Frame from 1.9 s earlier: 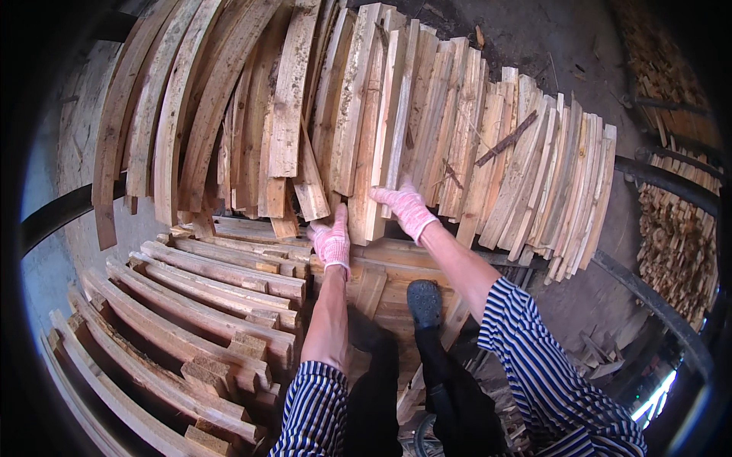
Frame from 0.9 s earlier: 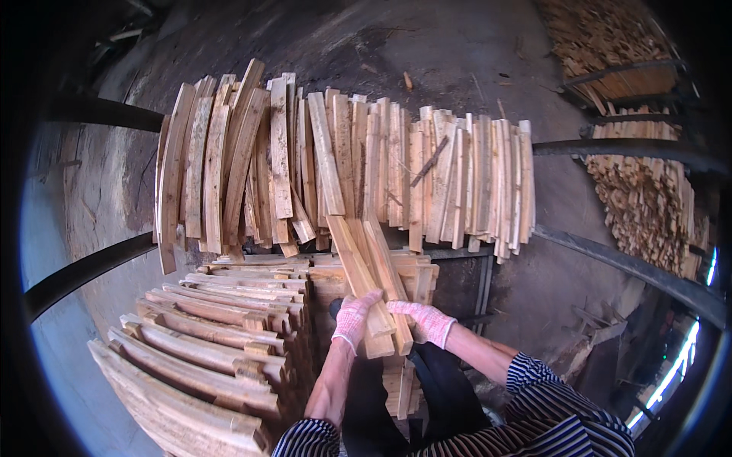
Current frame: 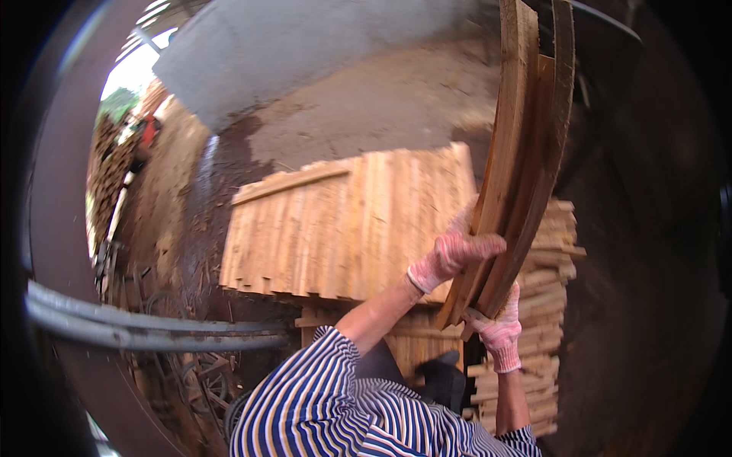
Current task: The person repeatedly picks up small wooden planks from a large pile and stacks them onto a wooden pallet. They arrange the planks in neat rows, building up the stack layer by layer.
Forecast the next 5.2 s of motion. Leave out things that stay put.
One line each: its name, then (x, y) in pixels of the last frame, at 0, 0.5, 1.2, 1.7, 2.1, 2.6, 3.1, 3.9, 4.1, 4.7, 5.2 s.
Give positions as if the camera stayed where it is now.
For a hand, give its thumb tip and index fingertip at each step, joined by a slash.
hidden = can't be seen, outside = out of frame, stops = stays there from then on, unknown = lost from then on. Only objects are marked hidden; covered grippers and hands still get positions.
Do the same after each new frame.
small bunch of wooden planks: (515, 171) (374, 168) (274, 171) (282, 191) (283, 187) (286, 190) (284, 180) (277, 184) stops
pair of wooden planks: hidden (394, 160) (348, 228) (381, 253) (378, 230) (394, 175) (404, 173) (398, 170) stops
thin wooden plank: hidden hidden hidden hidden hidden hidden hidden (467, 246) (519, 332) (500, 365) (535, 320)
left hand: (506, 246)/(502, 196) (359, 211)/(366, 188) (279, 186)/(271, 164) (284, 200)/(287, 182) (278, 199)/(284, 177) (275, 202)/(281, 179) (269, 195)/(277, 176) (476, 283)/(476, 264) (540, 318)/(533, 300) (500, 313)/(495, 311) (507, 314)/(512, 299)
right hand: (465, 315)/(502, 275) (372, 228)/(381, 205) (394, 252)/(390, 218) (406, 270)/(403, 243) (408, 240)/(398, 220) (415, 178)/(412, 172) (407, 170)/(409, 170) (392, 342)/(430, 305) (474, 360)/(500, 356) (484, 362)/(483, 367) (505, 321)/(513, 334)

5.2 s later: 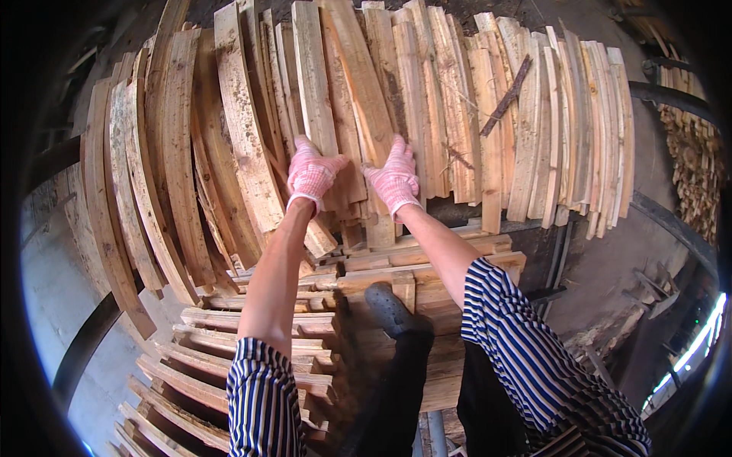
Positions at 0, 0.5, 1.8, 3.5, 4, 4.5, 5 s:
thin wooden plank: (360, 80) (404, 117) hidden hidden hidden hidden hidden
small bunch of wooden planks: (315, 97) (326, 89) hidden outside outside outside outside
right hand: (363, 166)/(398, 136) (418, 169)/(422, 145) unknown

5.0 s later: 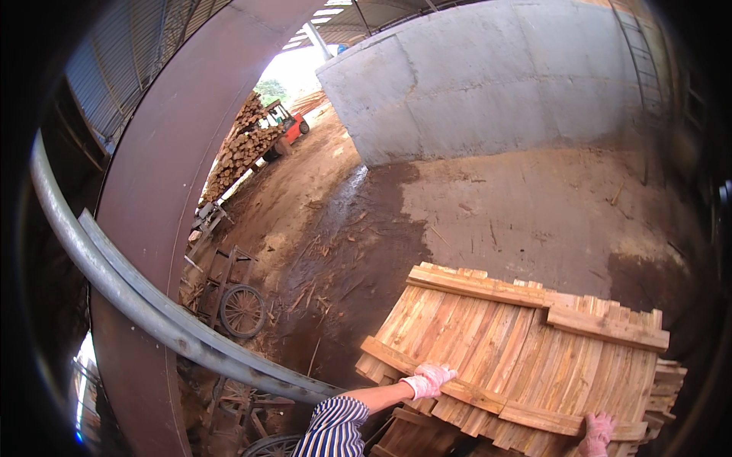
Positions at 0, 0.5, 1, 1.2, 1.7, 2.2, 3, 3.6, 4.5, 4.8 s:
small bunch of wooden planks: (432, 376) (430, 382) (462, 385) stops
flat wooden planks: (572, 424) (571, 424) (599, 421) stops
left hand: (439, 393)/(455, 373) (438, 398)/(451, 375) outside outside outside outside/(565, 456) outside outside unknown
right hand: (589, 428)/(590, 421) (584, 423)/(587, 417) (581, 400)/(585, 399) (592, 422)/(600, 406) outside outside outside outside unknown

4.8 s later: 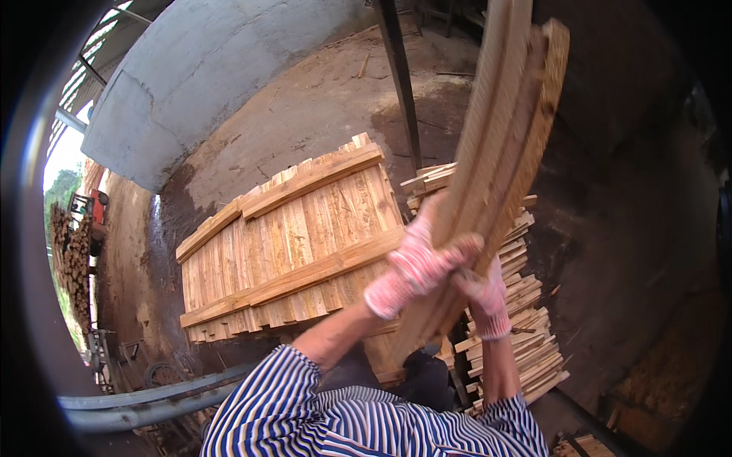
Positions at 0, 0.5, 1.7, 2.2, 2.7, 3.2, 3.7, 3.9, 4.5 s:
bunch of wooden planks: (486, 183) (306, 129) (259, 247) (267, 252) stops
long pale wooden plank: hidden hidden (196, 278) (382, 348) (363, 351) (325, 372) (297, 358) (293, 349) hidden
long pale wooden plank: hidden hidden (201, 288) (396, 364) (349, 367) (426, 367) (441, 370) (416, 375) (416, 375)
left hand: (474, 244)/(453, 191) (300, 202)/(293, 166) (198, 302)/(198, 292) (303, 384)/(320, 338) (346, 362)/(355, 346) (319, 372)/(327, 376) (258, 351)/(272, 351) (250, 345)/(262, 348) (433, 306)/(431, 318)
right hand: (445, 274)/(459, 230) (286, 216)/(293, 166) (246, 263)/(265, 227) (358, 344)/(370, 339) (373, 342)/(377, 352) (415, 337)/(419, 339) (421, 355)/(438, 357) (427, 368)/(446, 373) (464, 369)/(465, 375)

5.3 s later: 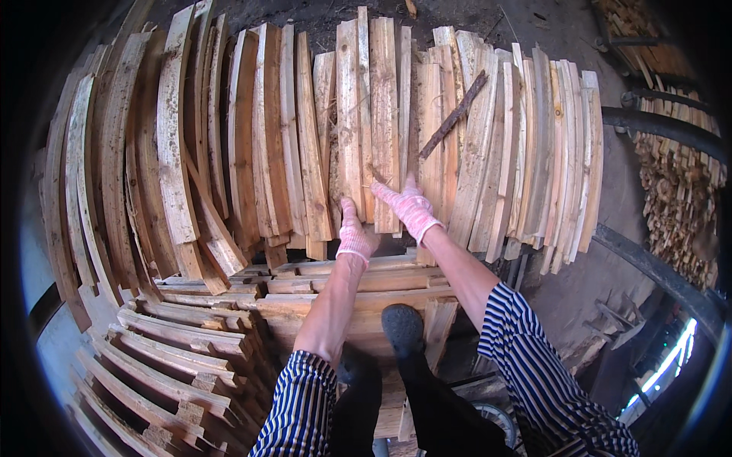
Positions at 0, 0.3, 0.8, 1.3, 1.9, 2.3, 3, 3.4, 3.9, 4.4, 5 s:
thick bundle of wooden planks: (373, 126) (369, 127) (362, 130) (404, 140) hidden hidden hidden hidden hidden hidden hidden
left hand: (341, 195)/(364, 197) (326, 194)/(349, 193) (326, 201)/(351, 207) (408, 152)/(402, 156) outside unknown
right hand: (369, 188)/(414, 174) (363, 187)/(404, 174) (387, 169)/(381, 168) (440, 180)/(426, 174) outside unknown

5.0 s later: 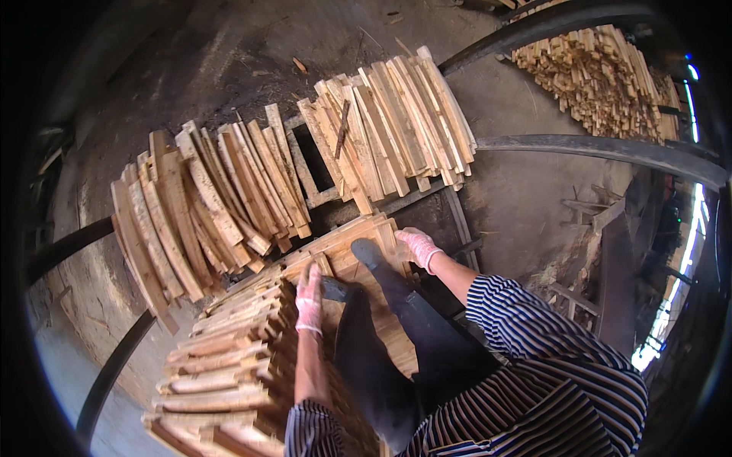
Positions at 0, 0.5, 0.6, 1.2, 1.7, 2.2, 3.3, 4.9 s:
bundle of wooden planks: (347, 149) (347, 149) (340, 154) (333, 152) (337, 141) (342, 144) (324, 163) outside
left hand: (316, 266)/(313, 262) (316, 165)/(315, 166) (318, 167)/(316, 169) (319, 163)/(324, 163) (316, 163)/(323, 161) (321, 168)/(331, 167) (309, 171)/(324, 171) outside
right hand: (394, 230)/(394, 232) (383, 180)/(381, 188) (378, 182)/(371, 189) (366, 172)/(382, 153) (352, 163)/(349, 161) (357, 171)/(351, 165) (327, 167)/(353, 152) outside

